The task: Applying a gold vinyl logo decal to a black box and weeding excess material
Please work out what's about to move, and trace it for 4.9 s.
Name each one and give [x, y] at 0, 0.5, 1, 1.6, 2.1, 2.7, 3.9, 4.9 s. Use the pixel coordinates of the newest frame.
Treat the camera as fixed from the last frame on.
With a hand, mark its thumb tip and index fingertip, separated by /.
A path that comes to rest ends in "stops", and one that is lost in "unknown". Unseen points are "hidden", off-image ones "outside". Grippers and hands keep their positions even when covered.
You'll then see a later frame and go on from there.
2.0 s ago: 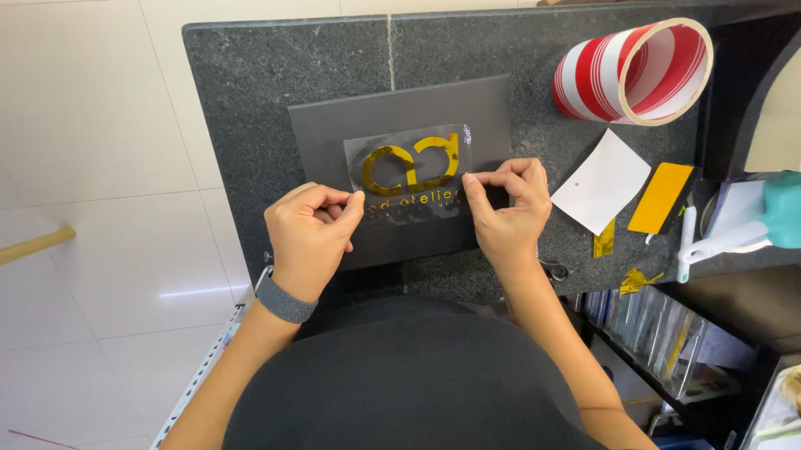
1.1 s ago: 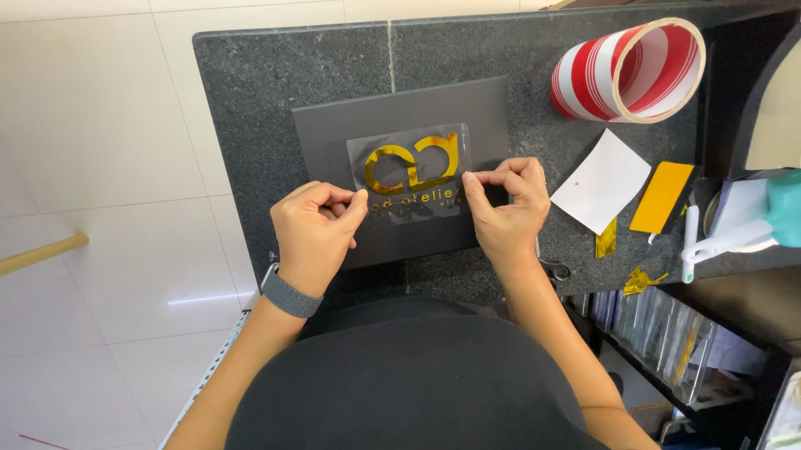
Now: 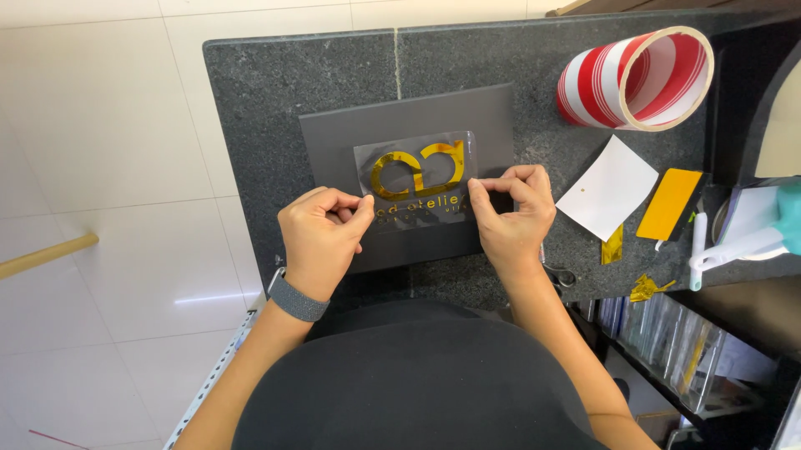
clear transfer film with gold logo decal: [417, 183] [416, 179] [416, 180] [416, 181] [416, 182] [417, 197] stops

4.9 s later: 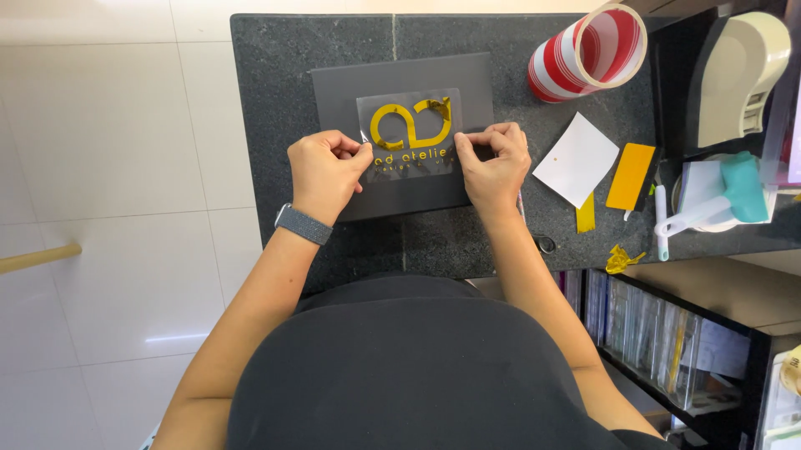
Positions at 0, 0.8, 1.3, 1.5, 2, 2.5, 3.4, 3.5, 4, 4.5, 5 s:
left hand: [367, 149]/[363, 150] [367, 149]/[363, 151] [365, 150]/[362, 156] [367, 152]/[357, 153] [409, 181]/[389, 123] [387, 183]/[357, 110] [352, 152]/[350, 109] [347, 153]/[348, 109] [337, 151]/[345, 113] [339, 152]/[351, 119] [337, 151]/[352, 124]
right hand: [460, 134]/[466, 138] [460, 135]/[464, 137] [459, 135]/[464, 140] [455, 138]/[475, 131] [437, 155]/[450, 121] [395, 160]/[413, 111] [381, 209]/[404, 149] [410, 196]/[437, 143] [409, 198]/[442, 152] [365, 215]/[399, 160] [558, 183]/[594, 164]

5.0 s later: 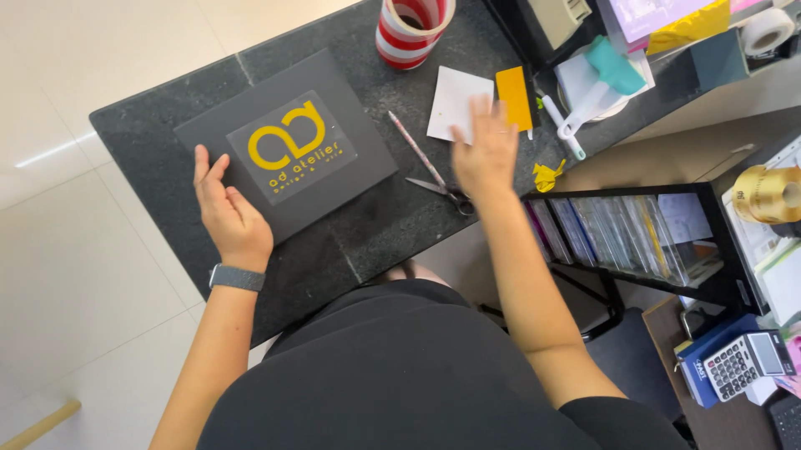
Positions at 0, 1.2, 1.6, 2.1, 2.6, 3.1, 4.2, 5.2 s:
yellow squeegee with black edge: [516, 98] [342, 150] [316, 163] [328, 148] [312, 147] [305, 139] [258, 143] [319, 121]
left hand: [224, 186]/[225, 156] [289, 226]/[219, 159] [290, 222]/[213, 156] [288, 225]/[214, 155] [290, 226]/[217, 156] [290, 225]/[216, 156] [285, 227]/[209, 159] [286, 228]/[211, 161]
right hand: [452, 129]/[472, 98] [333, 155]/[363, 117] [307, 169]/[339, 128] [322, 155]/[353, 119] [307, 155]/[333, 112] [301, 147]/[325, 104] [257, 157]/[272, 107] [310, 128]/[342, 88]

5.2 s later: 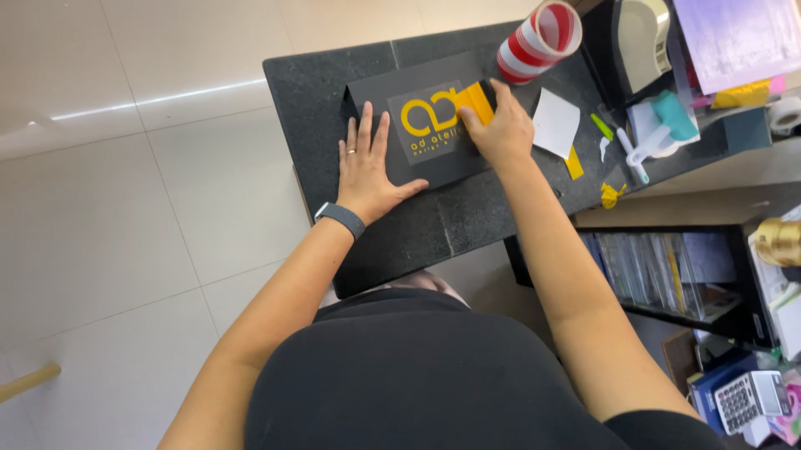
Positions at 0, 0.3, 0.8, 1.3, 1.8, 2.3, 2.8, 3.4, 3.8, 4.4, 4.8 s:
yellow squeegee with black edge: [476, 101] [472, 90] [431, 128] [487, 139] [455, 139] [450, 95] [426, 95] [478, 96] [461, 86] [561, 122] [567, 125]
left hand: [426, 185]/[385, 114] [425, 183]/[384, 113] [428, 187]/[387, 114] [429, 185]/[387, 113] [429, 184]/[389, 112] [430, 185]/[389, 112] [433, 186]/[392, 113] [431, 185]/[391, 110] [428, 185]/[389, 112] [461, 126]/[448, 69] [460, 138]/[436, 75]
right hand: [463, 107]/[493, 81] [460, 95]/[492, 70] [417, 144]/[442, 104] [472, 144]/[506, 118] [439, 151]/[470, 118] [434, 108]/[463, 74] [411, 111]/[429, 67] [462, 110]/[487, 72] [446, 100]/[472, 66] [555, 122]/[579, 108] [463, 82]/[465, 71]

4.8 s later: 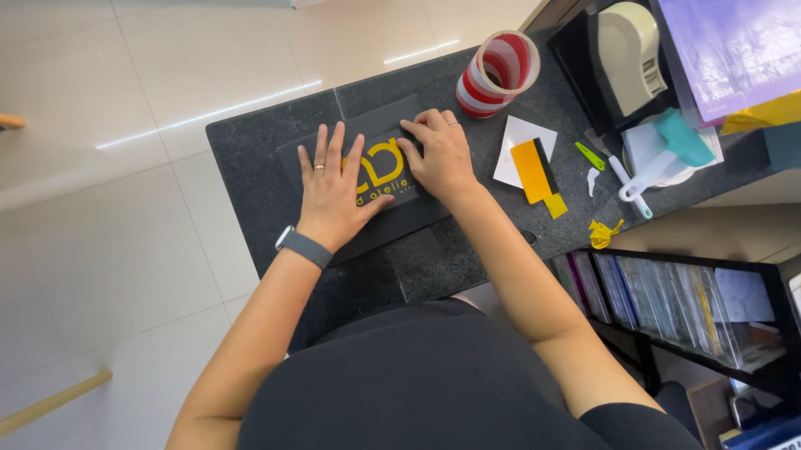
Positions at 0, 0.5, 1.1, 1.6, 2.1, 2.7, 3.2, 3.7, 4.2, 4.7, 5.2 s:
clear transfer film with gold logo decal: [380, 169] [376, 171] [374, 173] [375, 174] [375, 177] [375, 179] [373, 185] [374, 186] [374, 188] [375, 189] [379, 192]
left hand: [393, 200]/[361, 138] [387, 197]/[352, 145] [387, 197]/[344, 141] [389, 197]/[343, 142] [390, 197]/[343, 141] [386, 199]/[353, 152] [340, 167]/[345, 155] [336, 165]/[344, 164] [338, 178]/[344, 179] [384, 257]/[354, 175] [393, 248]/[362, 193]
right hand: [399, 137]/[401, 124] [394, 135]/[398, 137] [393, 153]/[398, 155] [396, 157]/[401, 162] [393, 174]/[400, 177] [397, 184]/[394, 159] [391, 176]/[387, 171] [390, 177]/[389, 174] [394, 178]/[394, 178] [399, 176]/[394, 169] [400, 187]/[400, 184]

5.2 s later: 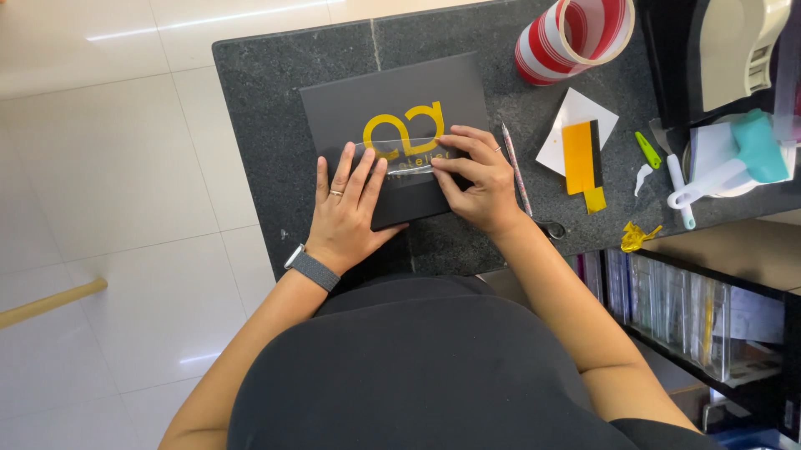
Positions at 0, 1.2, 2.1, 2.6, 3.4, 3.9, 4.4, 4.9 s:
clear transfer film with gold logo decal: [404, 161] [413, 171] [414, 183] [416, 183] [414, 186] [415, 192] stops
left hand: [410, 225]/[386, 161] [405, 221]/[397, 188] [398, 218]/[396, 205] [400, 214]/[397, 205] [396, 217]/[407, 199] [395, 221]/[404, 209] [397, 223]/[405, 212] [398, 219]/[402, 218]
right hand: [432, 162]/[433, 160] [446, 208]/[442, 174] [448, 210]/[449, 187] [447, 205]/[442, 186] [434, 212]/[420, 196] [435, 213]/[420, 206] stops

